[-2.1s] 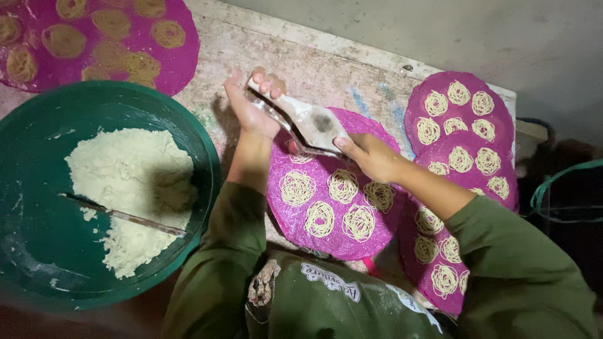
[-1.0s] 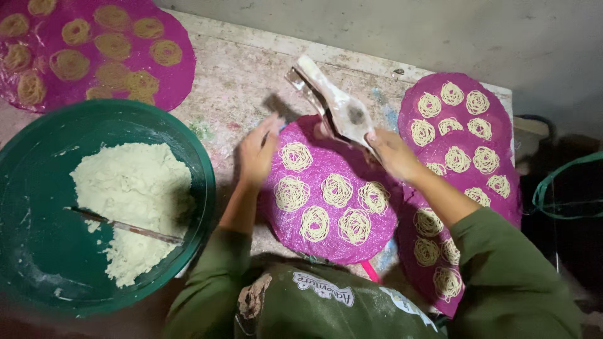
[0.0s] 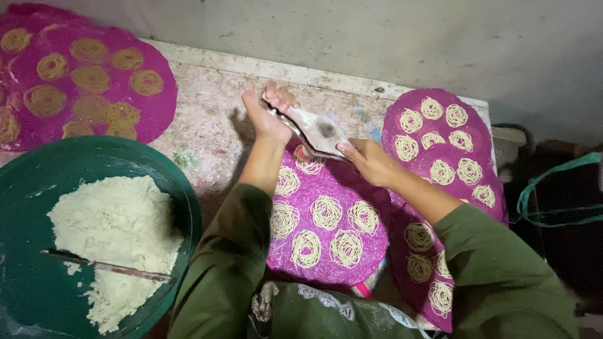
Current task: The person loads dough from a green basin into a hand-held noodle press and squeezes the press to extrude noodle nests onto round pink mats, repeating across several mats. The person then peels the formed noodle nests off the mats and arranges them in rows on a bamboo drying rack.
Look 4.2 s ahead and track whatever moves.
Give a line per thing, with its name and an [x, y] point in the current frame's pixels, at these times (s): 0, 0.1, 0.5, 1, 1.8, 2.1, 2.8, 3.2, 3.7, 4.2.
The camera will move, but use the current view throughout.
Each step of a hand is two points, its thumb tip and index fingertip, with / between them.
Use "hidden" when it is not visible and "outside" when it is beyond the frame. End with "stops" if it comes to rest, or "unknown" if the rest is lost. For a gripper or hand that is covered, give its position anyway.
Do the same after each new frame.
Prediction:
wooden noodle press: [314, 130] [320, 133] [329, 126] [351, 114] outside [17, 309] outside outside outside outside
flour-covered knife: [108, 266] [108, 266] [108, 266] [108, 266] hidden hidden [148, 234] [153, 250] [159, 273] [168, 301]
left hand: [250, 85]/[268, 102] [259, 93]/[272, 106] [294, 93]/[308, 103] [290, 133]/[292, 110] [102, 317]/[119, 299] outside/[28, 276] [18, 288]/outside [18, 285]/outside outside outside
right hand: [339, 144]/[345, 155] [346, 147]/[352, 162] [356, 139]/[364, 154] [372, 144]/[372, 155] outside [112, 317]/[131, 282] [144, 254]/[136, 241] [148, 254]/[142, 240] [150, 276]/[145, 268] [133, 336]/[128, 317]

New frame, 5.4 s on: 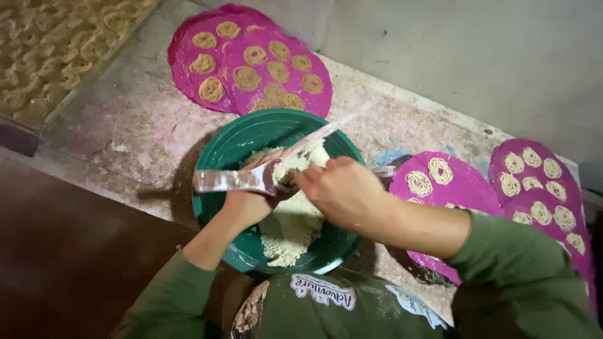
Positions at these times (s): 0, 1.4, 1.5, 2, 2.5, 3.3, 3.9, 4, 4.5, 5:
wooden noodle press: [273, 174] [235, 101] [219, 99] [392, 206] [467, 267] [595, 269] [528, 252] [511, 252] [513, 227] [510, 223]
flour-covered knife: [382, 171] [296, 195] [273, 203] [256, 204] stops
lump of dough: [290, 171] [235, 108] [214, 105] [346, 198] hidden hidden hidden hidden hidden hidden
left hand: [295, 190]/[290, 152] [246, 121]/[237, 103] [238, 123]/[235, 114] [355, 231]/[361, 201] [435, 283]/[442, 264] [378, 192]/[364, 175] [447, 200]/[435, 182] [475, 188]/[488, 185] [477, 161]/[486, 171] [467, 156]/[477, 168]
right hand: [319, 187]/[309, 174] [303, 204]/[290, 191] [302, 213]/[288, 195] [511, 195]/[463, 148] [519, 318]/[510, 256] [582, 315]/[543, 272] [547, 298]/[506, 284] [557, 292]/[502, 294] [545, 253]/[516, 278] [533, 245]/[521, 268]

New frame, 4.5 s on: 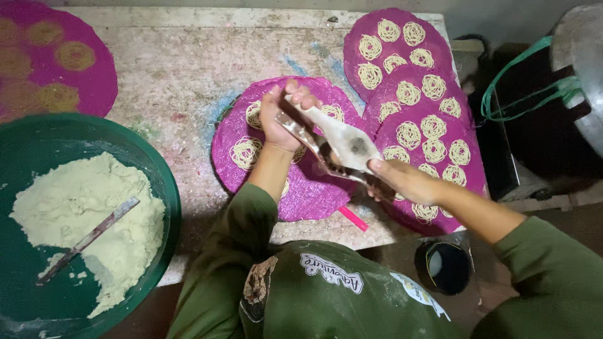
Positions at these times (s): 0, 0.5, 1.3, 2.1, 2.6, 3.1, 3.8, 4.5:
wooden noodle press: [341, 146] [340, 140] [353, 142] [428, 179] [425, 181] [418, 179] [344, 154] [330, 147]
small pale noodle nest: hidden [316, 171] [316, 171] [312, 183] [324, 161] [126, 196] hidden hidden
left hand: [274, 86]/[288, 93] [270, 81]/[284, 92] [309, 134]/[319, 143] [317, 187]/[319, 170] [327, 172]/[332, 154] [139, 209]/[117, 188] [271, 95]/[287, 111] [255, 89]/[275, 106]
right hand: [375, 161]/[371, 190] [365, 157]/[371, 180] [385, 165]/[377, 179] [438, 220]/[401, 205] [430, 223]/[411, 225] [422, 219]/[393, 204] [380, 166]/[381, 195] [358, 162]/[365, 183]

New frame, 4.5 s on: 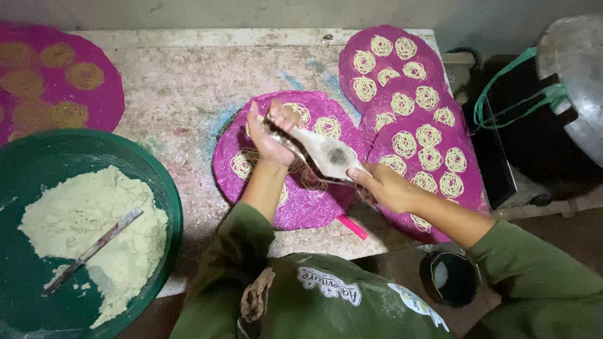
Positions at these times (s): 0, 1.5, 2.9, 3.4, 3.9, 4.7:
wooden noodle press: [326, 156] [329, 185] [314, 178] [321, 173] [277, 122] [172, 97]
left hand: [254, 103]/[273, 119] [249, 141]/[270, 158] [273, 163]/[294, 179] [275, 170]/[292, 170] [190, 248]/[183, 220] outside
right hand: [353, 170]/[362, 190] [359, 195]/[370, 221] [346, 195]/[349, 200] [349, 194]/[343, 190] [295, 167]/[289, 160] [182, 142]/[188, 137]

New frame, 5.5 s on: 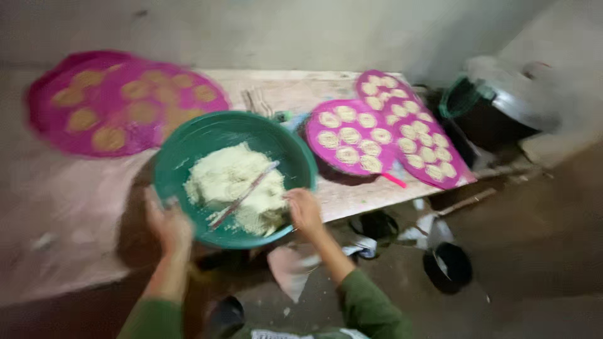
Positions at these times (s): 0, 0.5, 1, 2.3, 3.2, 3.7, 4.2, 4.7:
green basin of dough: [234, 179] [310, 166] [310, 166] hidden hidden hidden hidden hidden
left hand: [171, 196]/[143, 180] outside outside outside outside outside outside outside
right hand: [290, 198]/[283, 193] [184, 245]/[201, 224] [36, 257]/[56, 237] outside outside outside outside outside

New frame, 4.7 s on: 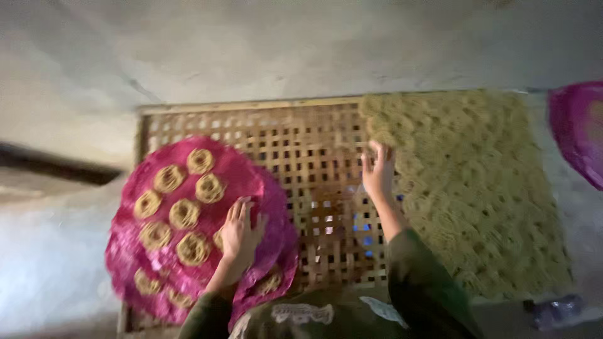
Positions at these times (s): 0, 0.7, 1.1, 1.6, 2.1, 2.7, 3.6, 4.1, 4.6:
round pink mat with yellow noodle nests: [196, 207] [268, 228] stops
yellow noodle nest: [200, 161] [200, 161] [312, 181] [384, 161] stops
yellow noodle nest: [169, 179] [169, 179] [169, 179] [169, 179] [298, 185] [388, 182] stops
yellow noodle nest: [209, 188] [209, 188] [209, 188] [209, 188] [209, 188] [298, 213] [390, 209] stops
yellow noodle nest: [185, 214] [185, 214] [185, 214] [185, 214] [185, 214] [185, 214] [185, 214] [317, 248] [397, 234]
left hand: [265, 211]/[251, 195] [283, 181]/[271, 163] [315, 183]/[314, 178] [265, 183]/[247, 164] [294, 166]/[305, 174] [294, 210]/[291, 190] [263, 228]/[262, 208] [325, 254]/[323, 238] [293, 266]/[297, 253]
right hand: [361, 148]/[370, 136] [343, 187]/[343, 178] [329, 189]/[321, 184] [382, 152]/[386, 138] [319, 186]/[316, 172] [393, 175]/[400, 160] [393, 199]/[395, 187] [337, 250]/[322, 242] [401, 223]/[407, 211]

